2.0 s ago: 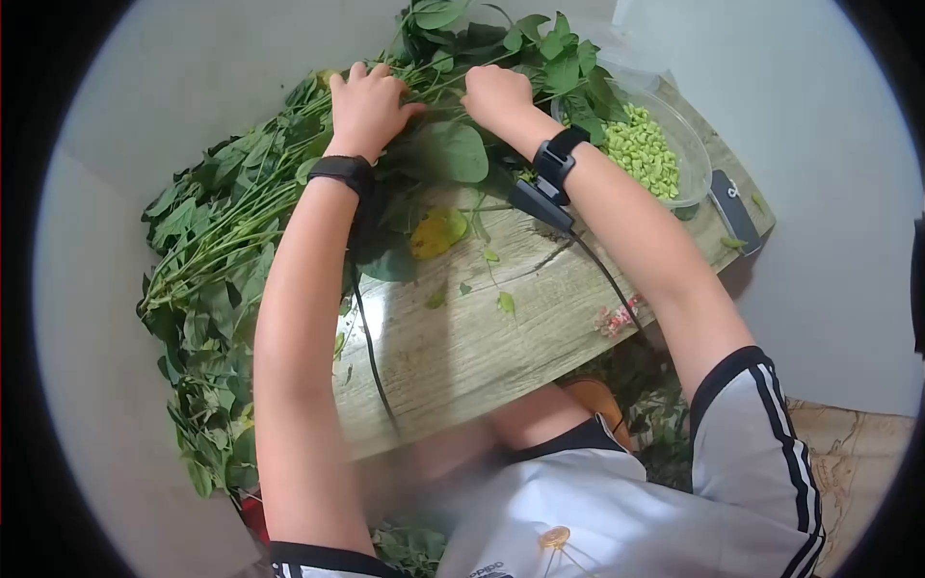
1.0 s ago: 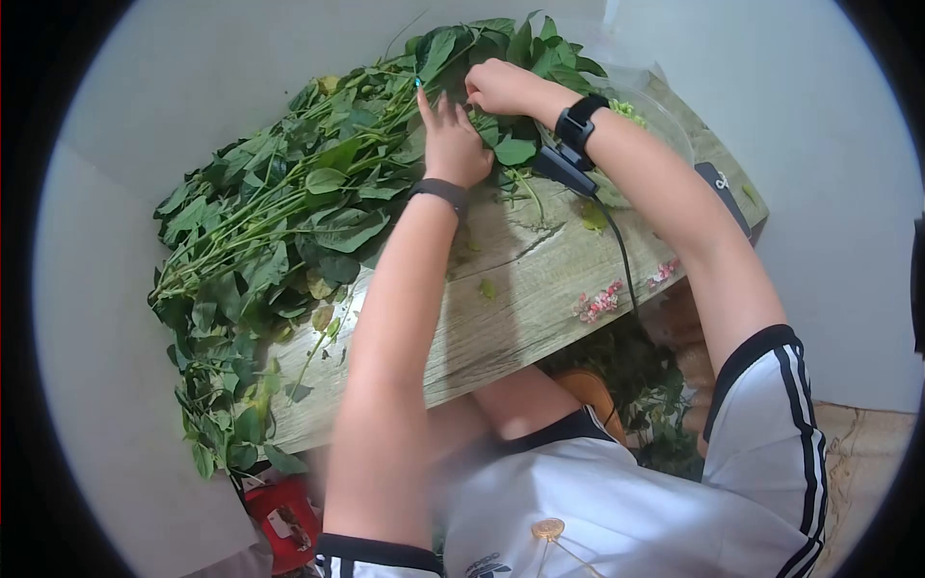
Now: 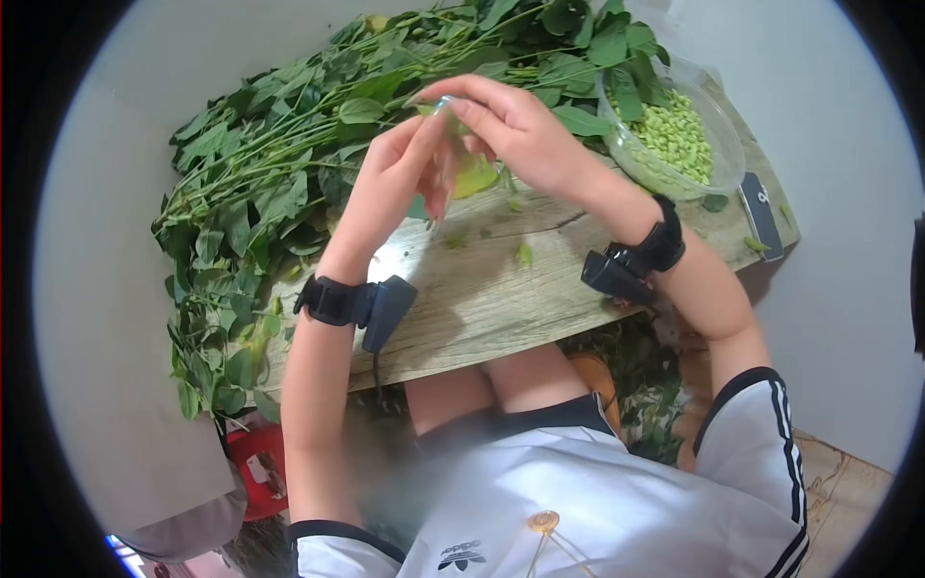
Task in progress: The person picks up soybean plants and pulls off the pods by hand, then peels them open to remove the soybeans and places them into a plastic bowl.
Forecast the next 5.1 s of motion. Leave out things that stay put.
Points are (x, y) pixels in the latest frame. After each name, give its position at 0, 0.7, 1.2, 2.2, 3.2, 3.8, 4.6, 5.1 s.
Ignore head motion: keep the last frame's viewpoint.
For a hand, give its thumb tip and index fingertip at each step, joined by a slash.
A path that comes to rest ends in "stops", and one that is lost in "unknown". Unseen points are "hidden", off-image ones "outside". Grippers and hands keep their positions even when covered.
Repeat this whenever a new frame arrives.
green soybean pod: (432, 110) (452, 150) (440, 164) (438, 182) (437, 185) (439, 186) (437, 185) (433, 178)
left hand: (438, 115)/(454, 150) (432, 161)/(453, 187) (430, 164)/(448, 195) (424, 175)/(458, 190) (428, 183)/(466, 197) (426, 182)/(462, 200) (430, 187)/(465, 196) (433, 185)/(454, 204)
right hand: (454, 105)/(431, 105) (461, 148)/(436, 143) (455, 183)/(436, 146) (469, 184)/(447, 167) (467, 191)/(452, 175) (474, 195)/(458, 181) (461, 193)/(458, 190) (446, 178)/(449, 204)

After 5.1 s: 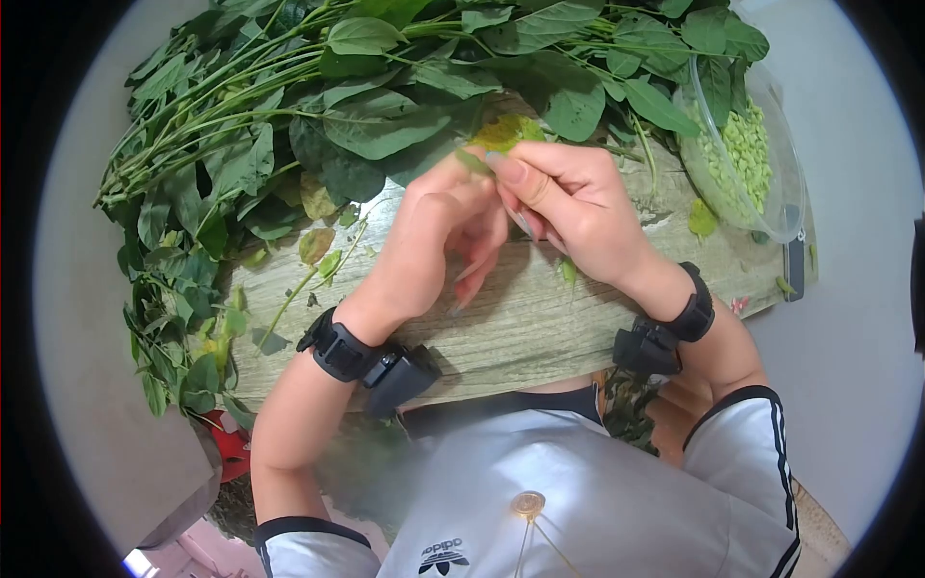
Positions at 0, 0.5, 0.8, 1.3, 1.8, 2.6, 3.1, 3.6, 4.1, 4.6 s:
green soybean pod: (474, 162) (475, 166) (471, 169) (466, 176) hidden hidden (472, 190) (472, 183) (476, 185) (482, 184)
left hand: (474, 175)/(498, 202) (462, 172)/(489, 208) (462, 174)/(482, 208) (451, 170)/(483, 201) (446, 168)/(446, 232) (480, 180)/(513, 207) (474, 209)/(492, 210) (468, 206)/(468, 213) (467, 191)/(482, 225) (472, 185)/(481, 229)
right hand: (498, 170)/(492, 205) (505, 186)/(516, 189) (502, 188)/(510, 191) (496, 191)/(493, 182) (505, 176)/(508, 184) (512, 184)/(503, 194) (500, 206)/(499, 213) (500, 204)/(498, 211) (506, 205)/(514, 206) (506, 201)/(522, 204)

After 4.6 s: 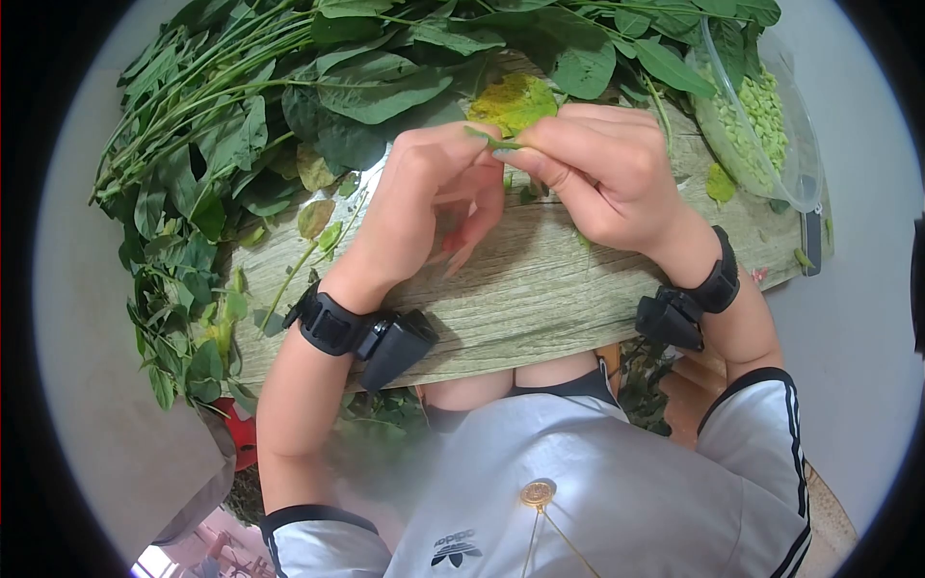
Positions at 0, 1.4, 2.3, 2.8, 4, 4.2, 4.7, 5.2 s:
green soybean pod: (488, 140) (485, 123) (498, 200) (498, 200) hidden hidden hidden hidden
green soybean pod: hidden hidden (541, 172) (542, 69) (495, 121) (502, 139) (488, 143) (498, 135)
left hand: (476, 138)/(489, 189) (472, 132)/(498, 159) (360, 60)/(406, 30) (471, 89)/(482, 141) (467, 85)/(461, 178) (474, 93)/(457, 184) (465, 89)/(481, 187) (482, 100)/(459, 199)
right hand: (515, 156)/(533, 160) (515, 104)/(521, 172) (563, 165)/(537, 145) (551, 103)/(513, 67) (511, 151)/(519, 129) (504, 158)/(521, 135) (499, 158)/(519, 160) (513, 152)/(524, 145)

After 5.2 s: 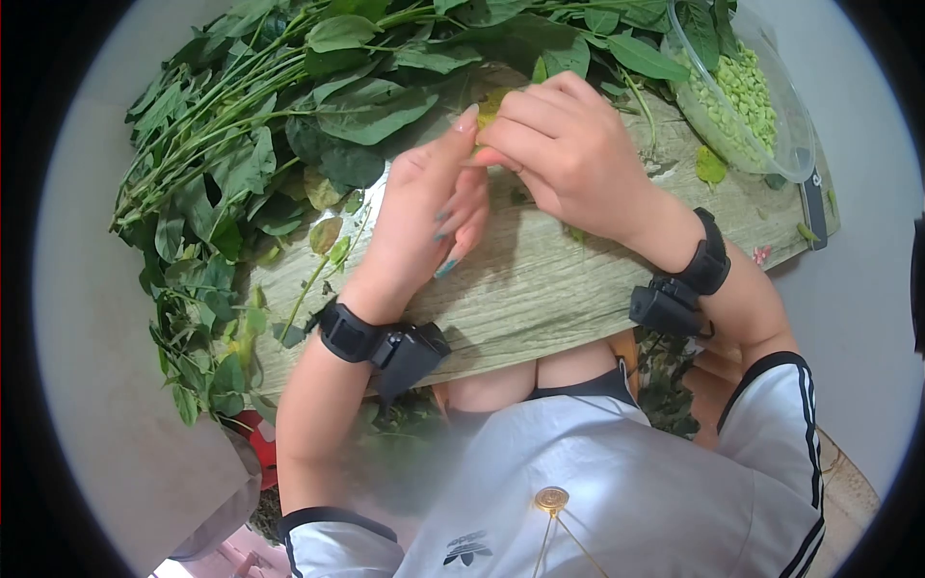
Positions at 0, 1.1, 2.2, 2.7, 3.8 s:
green soybean pod: (478, 142) (419, 110) (476, 133) (479, 124) (467, 144)
left hand: (460, 112)/(449, 204) (383, 82)/(409, 167) (457, 123)/(478, 188) (467, 115)/(487, 177) (454, 120)/(422, 193)
right hand: (495, 156)/(503, 148) (461, 246)/(472, 228) (481, 134)/(486, 175) (487, 121)/(490, 156) (495, 170)/(491, 145)

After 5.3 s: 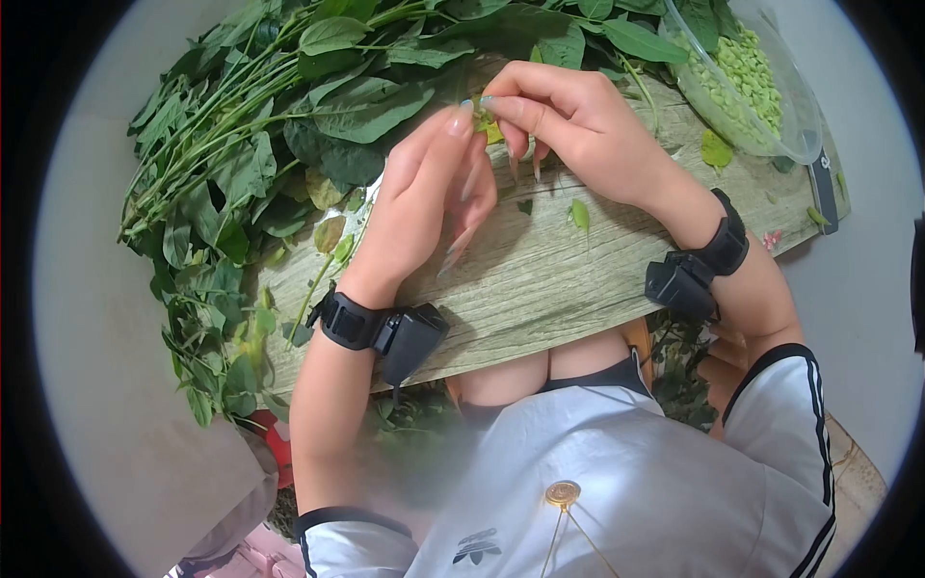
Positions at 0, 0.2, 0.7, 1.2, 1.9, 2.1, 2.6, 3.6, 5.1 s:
bunch of leafy soybean plants: (315, 75) (315, 75) (315, 75) (315, 75) (315, 75) (315, 75) outside (256, 20) (170, 139)
green soybean pod: (481, 116) (478, 111) (462, 97) hidden hidden hidden hidden hidden hidden
left hand: (460, 116)/(482, 161) (453, 111)/(482, 156) (452, 107)/(456, 165) (322, 146)/(384, 163) (150, 19)/outside (327, 7)/outside (379, 24)/outside outside/(179, 3) (426, 49)/outside
right hand: (499, 108)/(491, 122) (500, 102)/(489, 118) (518, 69)/(490, 62) (525, 242)/(522, 133) (372, 349)/(357, 321) (433, 19)/(414, 10) (439, 15)/outside (521, 17)/(508, 11) (607, 82)/(593, 39)

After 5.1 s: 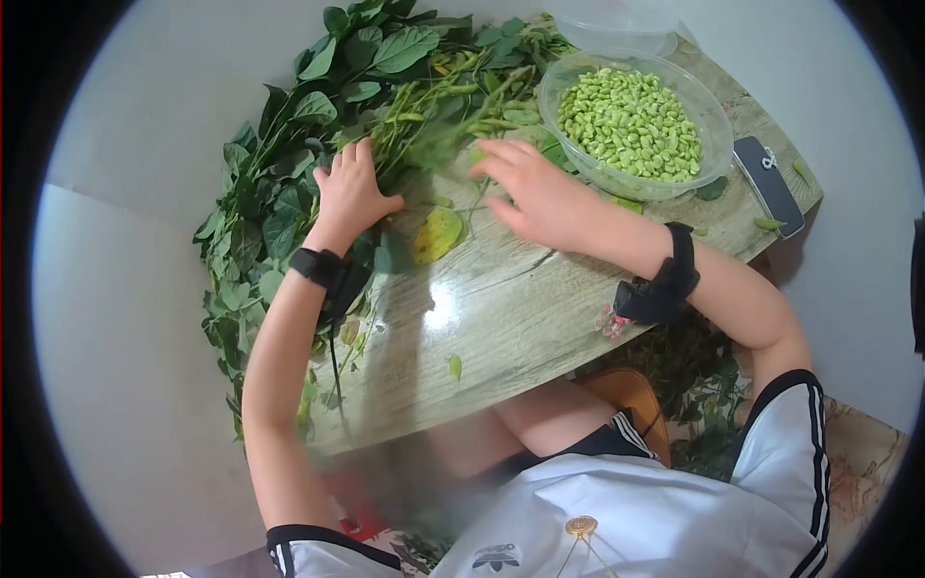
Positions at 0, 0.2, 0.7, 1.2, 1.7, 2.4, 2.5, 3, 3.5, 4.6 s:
bunch of soybean stalks with pods: (405, 123) (398, 132) (345, 210) (317, 231) (297, 240) (295, 253) (299, 233) (314, 236) (298, 240) (298, 240)
green soybean pod: hidden hidden hidden hidden hidden hidden (391, 218) (416, 213) (429, 230) (451, 262)
left hand: (394, 199)/(368, 142) (371, 185)/(357, 144) (299, 269)/(293, 244) (288, 270)/(274, 232) (350, 260)/(350, 214) (345, 252)/(350, 209) (323, 255)/(340, 217) (283, 299)/(298, 284) (385, 202)/(413, 254) (434, 277)/(480, 285)
right hand: (492, 201)/(478, 171) (513, 185)/(513, 135) (522, 184)/(524, 131) (464, 200)/(455, 187) (382, 221)/(379, 211) (384, 232)/(386, 224) (399, 224)/(412, 211) (423, 219)/(445, 204) (432, 210)/(425, 216) (457, 297)/(445, 272)

